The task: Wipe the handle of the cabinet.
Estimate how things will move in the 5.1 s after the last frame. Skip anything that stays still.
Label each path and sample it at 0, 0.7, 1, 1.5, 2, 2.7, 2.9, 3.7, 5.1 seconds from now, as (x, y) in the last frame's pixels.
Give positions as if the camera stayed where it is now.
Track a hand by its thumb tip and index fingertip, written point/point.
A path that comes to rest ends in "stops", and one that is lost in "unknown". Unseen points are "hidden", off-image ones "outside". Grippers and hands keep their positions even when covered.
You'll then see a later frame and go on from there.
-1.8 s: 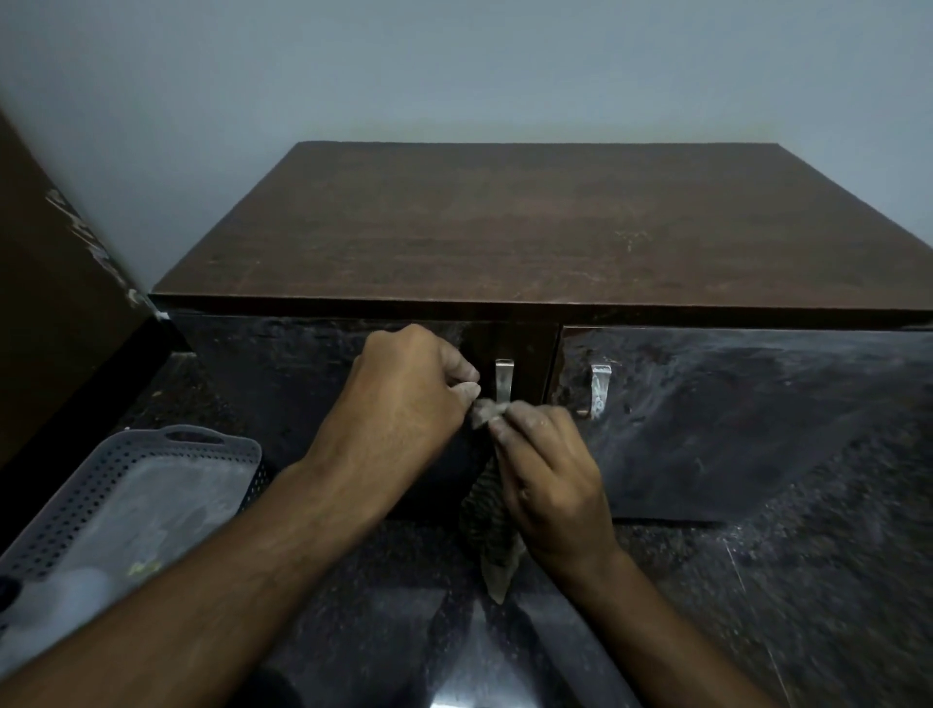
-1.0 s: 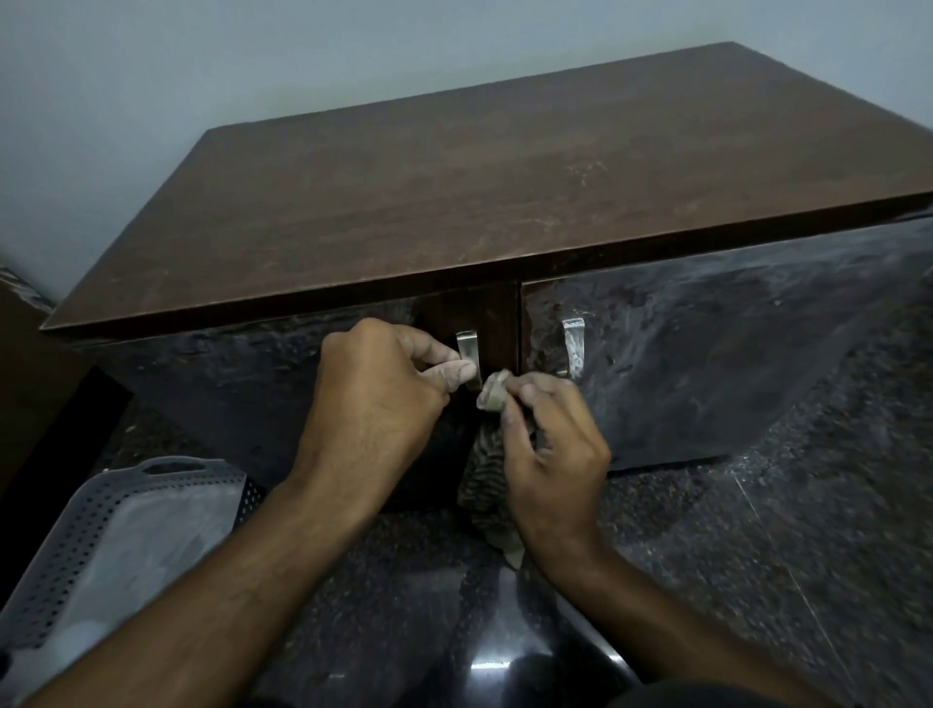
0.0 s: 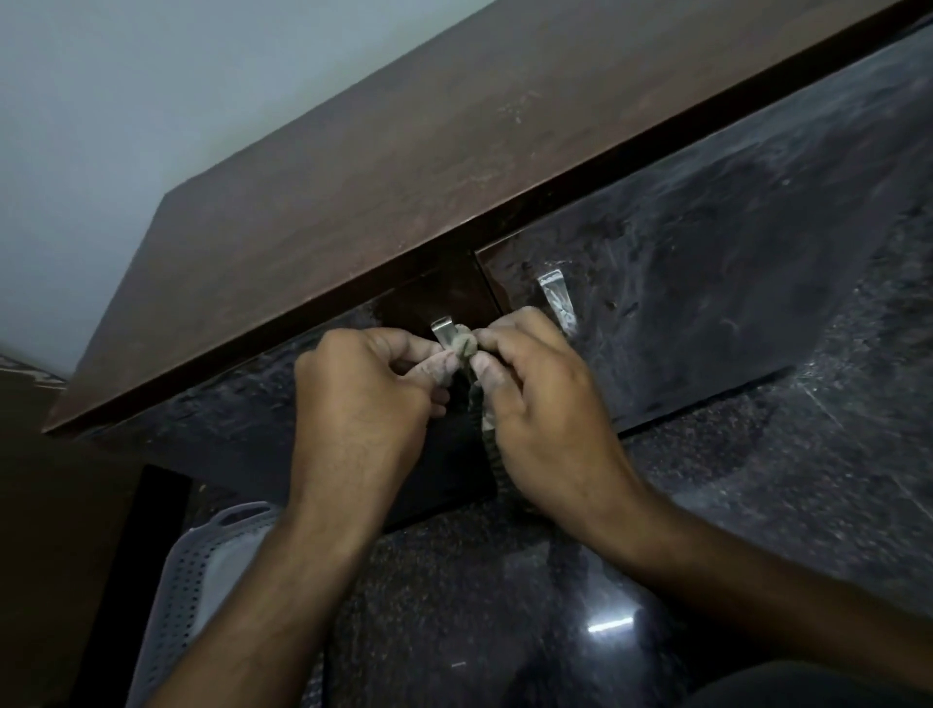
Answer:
striped grey-green cloth: (488, 431) (504, 442) (498, 444) (503, 450) (483, 452) (477, 473) (476, 472) (493, 476) (481, 452)
left hand: (459, 347)/(456, 355) (452, 345)/(448, 353) (451, 347)/(449, 353) (451, 346)/(447, 352) (442, 355)/(450, 361) (421, 372)/(432, 368) (424, 377)/(428, 375) (441, 376)/(443, 376) (413, 342)/(423, 362)
right hand: (482, 351)/(463, 354) (490, 358)/(485, 360) (490, 348)/(482, 365) (487, 342)/(477, 360) (467, 339)/(466, 338) (449, 360)/(447, 340) (444, 356)/(448, 355) (487, 394)/(495, 400) (458, 336)/(453, 317)

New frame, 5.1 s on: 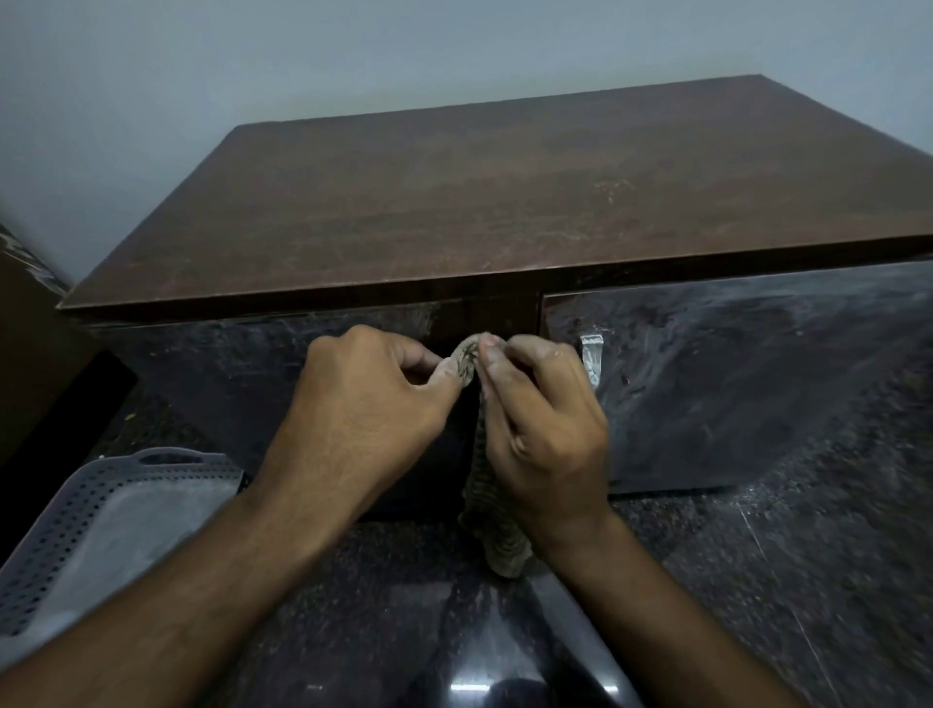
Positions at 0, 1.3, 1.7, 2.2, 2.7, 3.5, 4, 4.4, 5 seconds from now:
left hand: (462, 354)/(463, 375) (474, 400)/(466, 386) (486, 406)/(470, 387) (480, 398)/(472, 390) (475, 400)/(467, 390) (470, 397)/(469, 372) (463, 407)/(470, 368) (453, 391)/(462, 361) (453, 384)/(462, 360)
right hand: (498, 362)/(499, 344) (504, 415)/(506, 412) (516, 383)/(516, 376) (510, 372)/(512, 348) (514, 387)/(509, 375) (516, 416)/(519, 404) (521, 427)/(523, 403) (493, 374)/(496, 356) (504, 403)/(504, 391)

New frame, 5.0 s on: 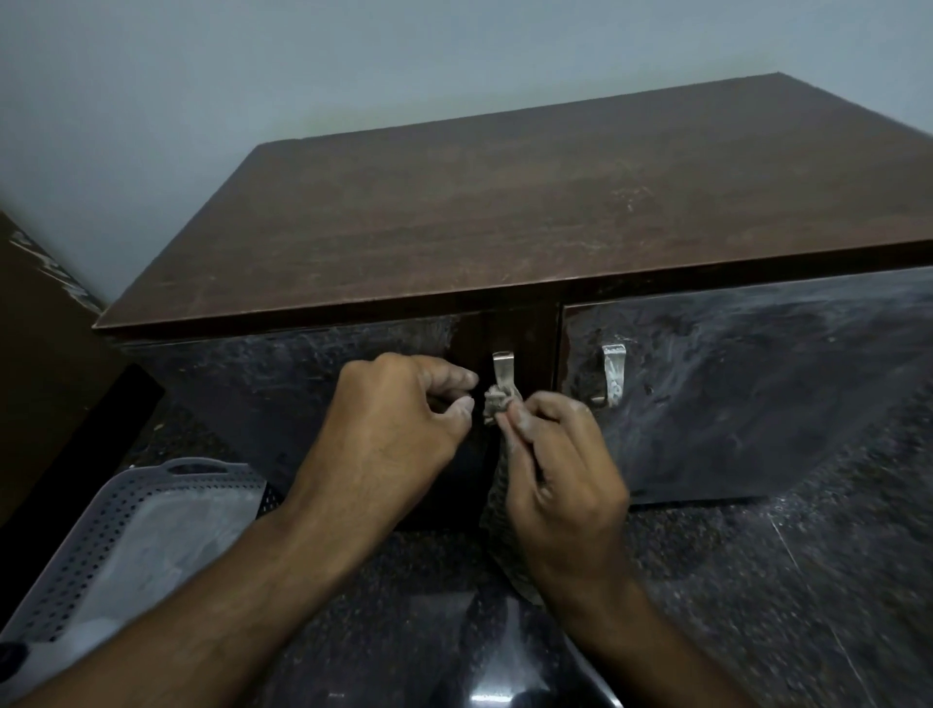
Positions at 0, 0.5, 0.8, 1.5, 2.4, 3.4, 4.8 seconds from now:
striped grey-green cloth: (499, 496) (498, 491) (505, 483) (493, 504) (513, 505) (509, 506) (477, 515)
left hand: (473, 397)/(481, 372) (484, 397)/(485, 370) (489, 397)/(476, 366) (489, 436)/(476, 397) (500, 430)/(492, 394) (491, 425)/(483, 389) (467, 420)/(466, 391)
right hand: (524, 415)/(524, 403) (523, 386)/(525, 378) (534, 360)/(531, 358) (521, 433)/(521, 430) (538, 436)/(522, 396) (542, 406)/(526, 385) (491, 408)/(491, 411)

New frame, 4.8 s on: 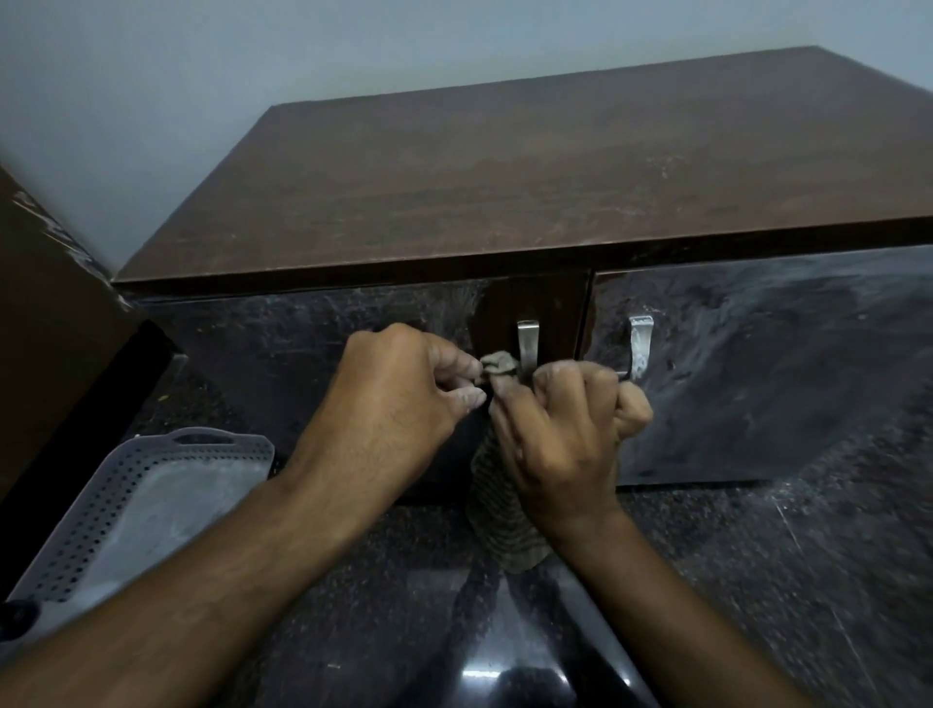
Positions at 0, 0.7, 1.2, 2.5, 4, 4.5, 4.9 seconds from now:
striped grey-green cloth: (496, 485) (512, 484) (518, 470) (577, 453) (624, 450) (624, 429) (630, 436)
left hand: (490, 388)/(488, 360) (501, 385)/(500, 356) (532, 379)/(515, 345) (580, 329)/(580, 308) (605, 325)/(603, 299) (593, 326)/(592, 301) (609, 337)/(611, 315)
right hand: (512, 379)/(512, 382) (554, 404)/(554, 378) (557, 360)/(548, 344) (636, 354)/(629, 336) (682, 360)/(675, 347) (677, 326)/(662, 305) (685, 332)/(675, 312)

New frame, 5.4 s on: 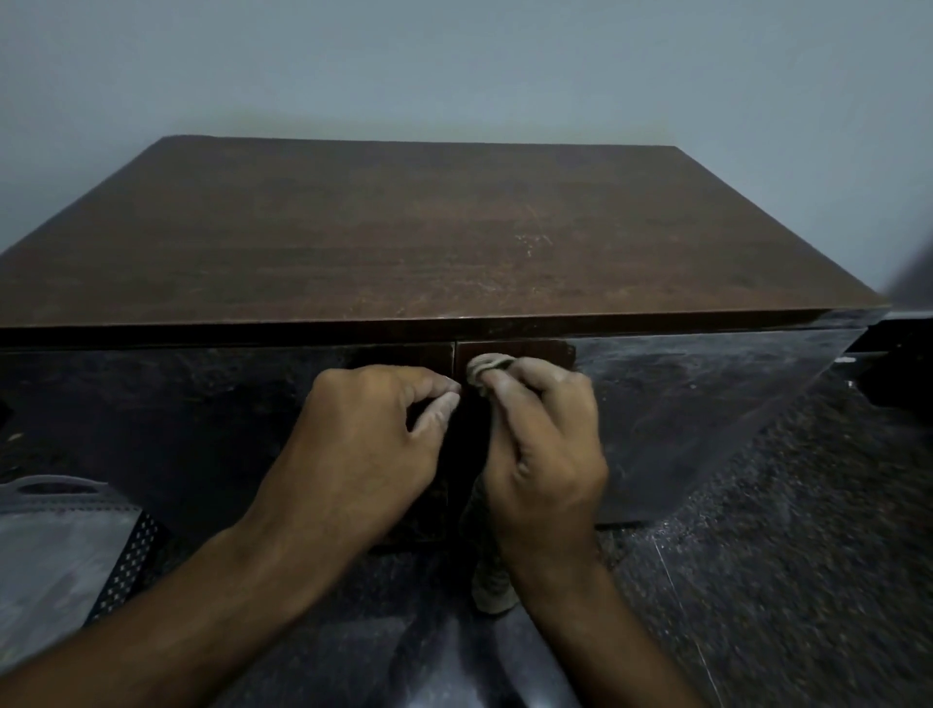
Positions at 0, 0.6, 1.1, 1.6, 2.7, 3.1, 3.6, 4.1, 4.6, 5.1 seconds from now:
striped grey-green cloth: (480, 504) (469, 535) (459, 534) (477, 506) (480, 516) (489, 518) (489, 524) (493, 525) stops
left hand: (459, 397)/(468, 381) (446, 398)/(456, 386) (448, 402)/(457, 397) (453, 409)/(463, 403) (457, 411)/(466, 401) (450, 412)/(457, 399) (452, 416)/(461, 401) (447, 418)/(457, 403) (458, 437)/(468, 426) (460, 440)/(469, 431)
right hand: (512, 385)/(505, 370) (473, 442)/(471, 425) (477, 421)/(468, 408) (537, 396)/(518, 380) (492, 429)/(530, 406) (525, 423)/(525, 408) (528, 429)/(523, 412) (530, 426)/(529, 423) (529, 410)/(526, 407) (525, 413)/(524, 419)

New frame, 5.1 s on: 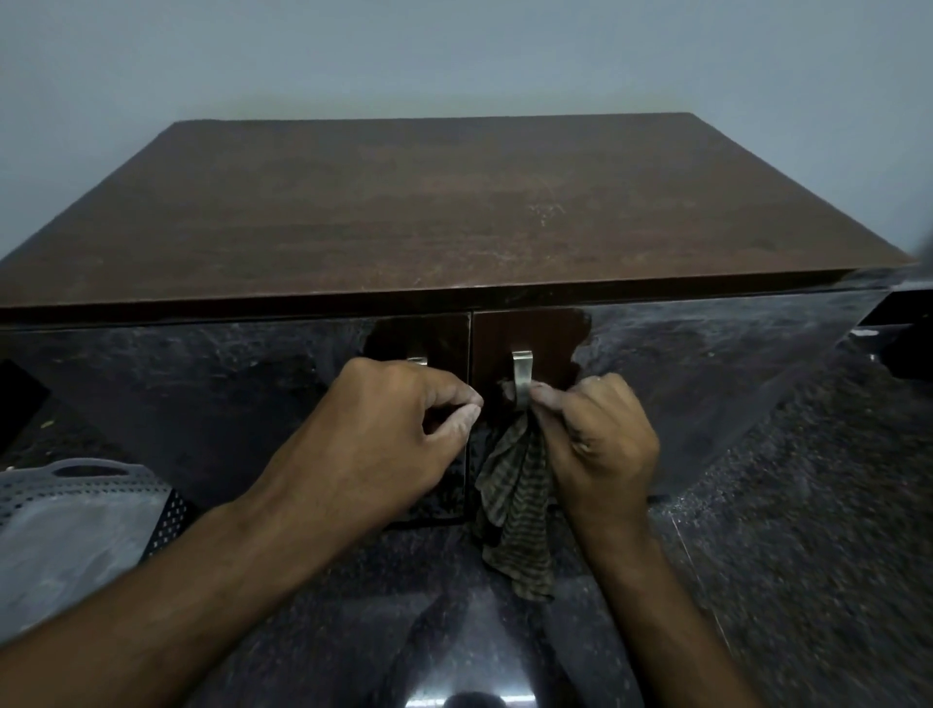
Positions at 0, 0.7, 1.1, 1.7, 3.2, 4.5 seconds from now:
striped grey-green cloth: (516, 493) (473, 511) (481, 514) (498, 491) (515, 515) (519, 519)
left hand: (479, 409)/(487, 401) (459, 408)/(468, 397) (475, 415)/(487, 388) (482, 416)/(501, 368) (529, 435)/(529, 424) (512, 419)/(509, 389)
right hand: (542, 385)/(540, 391) (511, 400)/(512, 430) (510, 391)/(512, 414) (539, 396)/(539, 395) (520, 443)/(540, 403) (553, 435)/(555, 434)

